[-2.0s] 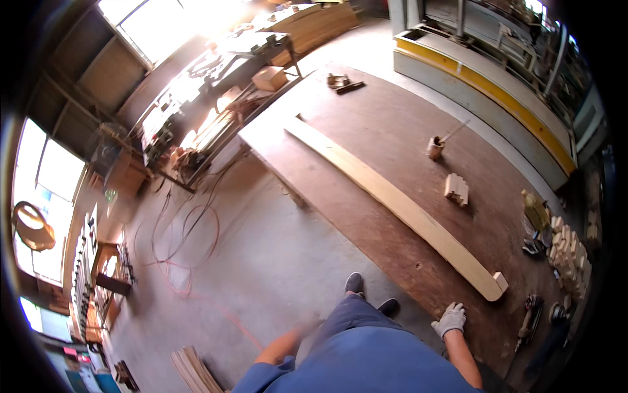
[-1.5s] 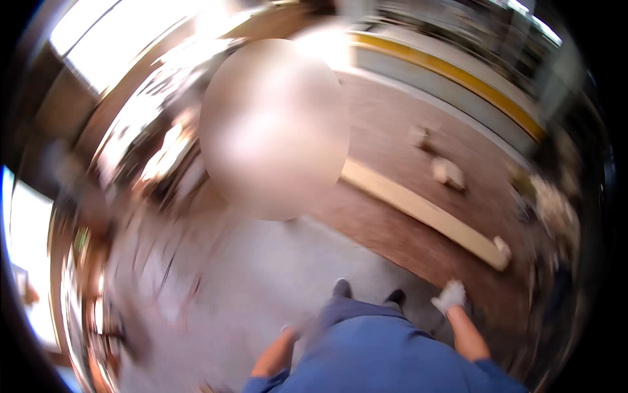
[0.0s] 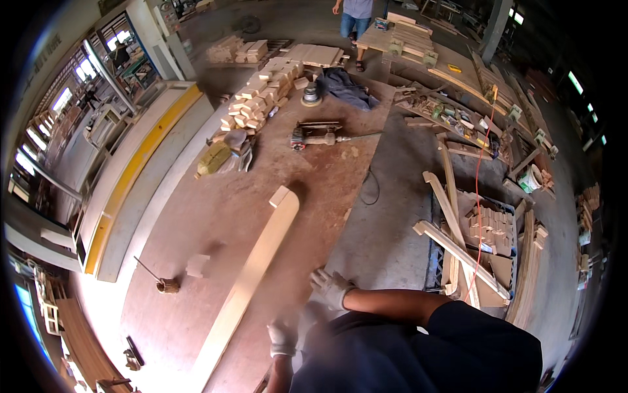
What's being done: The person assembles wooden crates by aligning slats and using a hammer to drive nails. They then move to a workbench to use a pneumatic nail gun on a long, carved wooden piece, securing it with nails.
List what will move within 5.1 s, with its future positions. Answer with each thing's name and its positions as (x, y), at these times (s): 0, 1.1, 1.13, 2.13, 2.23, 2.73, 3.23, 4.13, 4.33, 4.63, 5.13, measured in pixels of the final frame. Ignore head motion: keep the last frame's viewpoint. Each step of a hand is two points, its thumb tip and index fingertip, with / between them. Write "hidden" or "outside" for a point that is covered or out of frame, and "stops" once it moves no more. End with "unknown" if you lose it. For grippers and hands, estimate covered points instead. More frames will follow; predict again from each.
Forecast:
long curved carved wooden piece: (237, 301) (237, 301) (237, 301) (256, 279) (252, 283) (244, 290) (251, 301) (258, 303) (258, 304) (260, 308) (259, 313)
pliers with blue and black handles: (245, 157) (245, 157) (245, 157) (254, 159) (267, 161) (304, 236) (317, 256) (312, 245) (313, 243) (336, 234) (362, 218)
left hand: (296, 316)/(289, 309) (250, 326)/(224, 309) (251, 324)/(224, 308) (267, 295)/(245, 282) (267, 294)/(244, 280) (272, 284)/(251, 265) (277, 288)/(261, 278) (273, 285)/(273, 283) (273, 283)/(274, 284) (278, 286)/(276, 284) (279, 291)/(276, 283)
right hand: (328, 301)/(313, 281) (311, 278)/(316, 265) (308, 269)/(314, 257) (263, 171)/(267, 166) (268, 172)/(271, 172) (325, 230)/(301, 251) (323, 281)/(322, 280) (314, 251)/(306, 257) (318, 247)/(308, 258) (342, 239)/(338, 252) (376, 229)/(381, 240)

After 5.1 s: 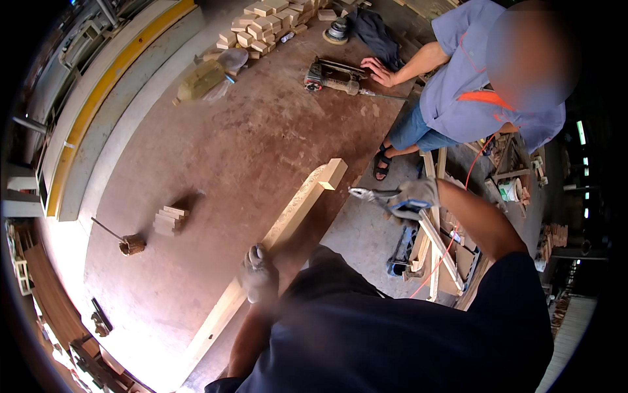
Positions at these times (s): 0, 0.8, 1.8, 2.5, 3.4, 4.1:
long curved carved wooden piece: (242, 286) (242, 287) (243, 286) (230, 305) (210, 304) (216, 303)
pliers with blue and black handles: (383, 199) (333, 221) (334, 223) (364, 248) (346, 217) (337, 225)
left hand: (264, 257)/(260, 247) (263, 258)/(260, 247) (265, 260)/(261, 248) (252, 287)/(247, 274) (220, 314)/(213, 300) (224, 314)/(217, 300)
right hand: (388, 210)/(388, 221) (333, 222)/(321, 229) (328, 221)/(315, 229) (370, 257)/(377, 258) (342, 240)/(342, 236) (337, 249)/(337, 232)

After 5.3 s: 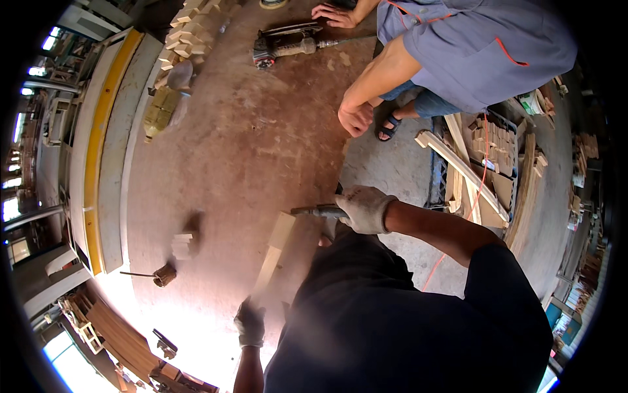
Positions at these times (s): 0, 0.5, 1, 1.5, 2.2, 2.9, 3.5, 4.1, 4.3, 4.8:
long curved carved wooden piece: (255, 300) (255, 294) (259, 299) (255, 305) (252, 309) (254, 313) (255, 316) (253, 313) (253, 314) (253, 318)
pliers with blue and black handles: (322, 210) (320, 209) (325, 217) (334, 212) (329, 214) (328, 207) (337, 225) (351, 228) (344, 229) (338, 227)
left hand: (264, 311)/(255, 300) (259, 306)/(247, 294) (272, 307)/(250, 293) (295, 258)/(263, 243) (285, 266)/(262, 243) unknown
right hand: (345, 220)/(344, 206) (339, 216)/(339, 205) (341, 213)/(337, 206) (349, 222)/(355, 221) (347, 224)/(356, 218) (345, 212)/(354, 208) (347, 230)/(356, 237) (361, 243)/(354, 239) (352, 244)/(349, 243) (356, 235)/(347, 216)

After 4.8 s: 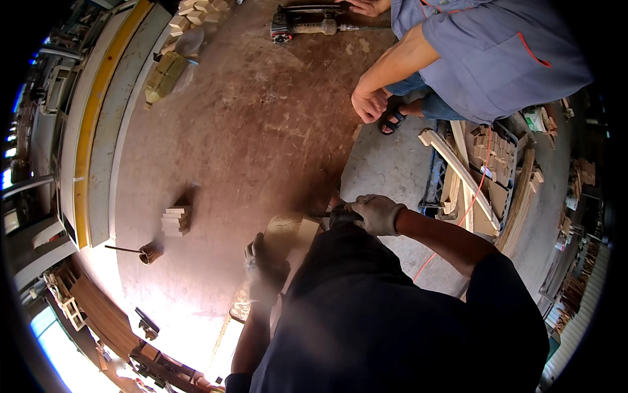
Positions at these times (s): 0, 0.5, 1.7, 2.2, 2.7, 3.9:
long curved carved wooden piece: (242, 303) (247, 301) (245, 302) (257, 300) (259, 302) (270, 314)
pliers with blue and black handles: (339, 214) (333, 198) (340, 208) (352, 219) (351, 246) (394, 238)
left hand: (281, 261)/(261, 234) (286, 260)/(266, 232) (288, 260)/(266, 233) (305, 254)/(284, 235) (306, 256)/(284, 233) (235, 357)/(239, 340)
right hand: (357, 224)/(349, 203) (353, 199)/(355, 190) (358, 221)/(361, 215) (368, 235)/(372, 235) (355, 257)/(349, 256) (386, 224)/(383, 223)

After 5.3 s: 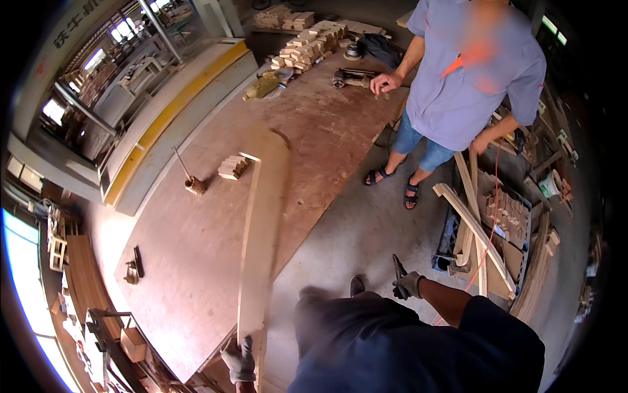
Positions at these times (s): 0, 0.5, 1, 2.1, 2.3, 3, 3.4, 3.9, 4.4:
long curved carved wooden piece: (254, 290) (257, 281) (250, 273) (261, 270) (261, 270) (262, 269) (261, 270) (260, 270) (252, 270)
pliers with blue and black handles: (399, 273) (373, 264) (339, 234) (329, 218) (348, 216) (339, 224) (331, 217) (338, 217) (378, 205)
left hand: (246, 336)/(242, 344) (240, 293)/(228, 300) (241, 293)/(229, 287) (245, 284)/(244, 273) (246, 285)/(245, 273) (246, 285)/(245, 273) (246, 286)/(244, 273) (247, 287)/(245, 273) (240, 282)/(243, 272)
right hand: (393, 283)/(395, 286) (367, 275)/(367, 277) (336, 245)/(335, 250) (324, 220)/(313, 224) (346, 218)/(339, 228) (341, 232)/(333, 238) (330, 222)/(321, 226) (338, 219)/(327, 228) (386, 219)/(393, 220)

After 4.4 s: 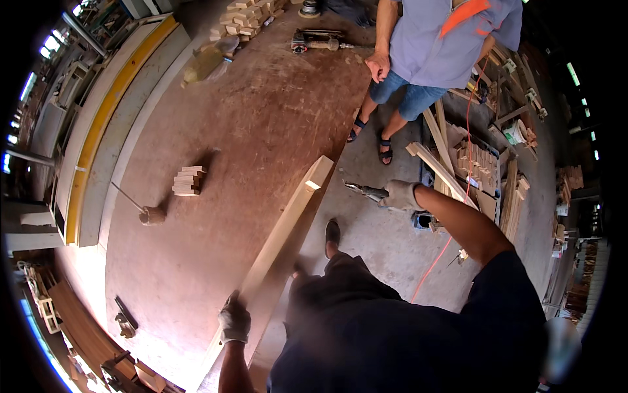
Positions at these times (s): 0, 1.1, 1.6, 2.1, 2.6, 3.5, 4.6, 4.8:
long curved carved wooden piece: (247, 290) (246, 305) (244, 298) (242, 296) (242, 294) (243, 295) (234, 256) (227, 272)
pliers with blue and black handles: (369, 192) (338, 227) (331, 237) (330, 241) (330, 250) (331, 242) (376, 243) (378, 250)
left hand: (240, 307)/(239, 295) (301, 274)/(274, 243) (283, 278)/(281, 249) (276, 272)/(281, 253) (277, 271)/(279, 253) (279, 270)/(282, 251) (281, 221)/(252, 187) (259, 278)/(222, 254)
right hand: (381, 208)/(387, 206) (351, 239)/(354, 239) (347, 251)/(346, 248) (347, 254)/(346, 248) (334, 254)/(327, 266) (340, 258)/(343, 252) (372, 248)/(370, 254) (375, 254)/(373, 260)

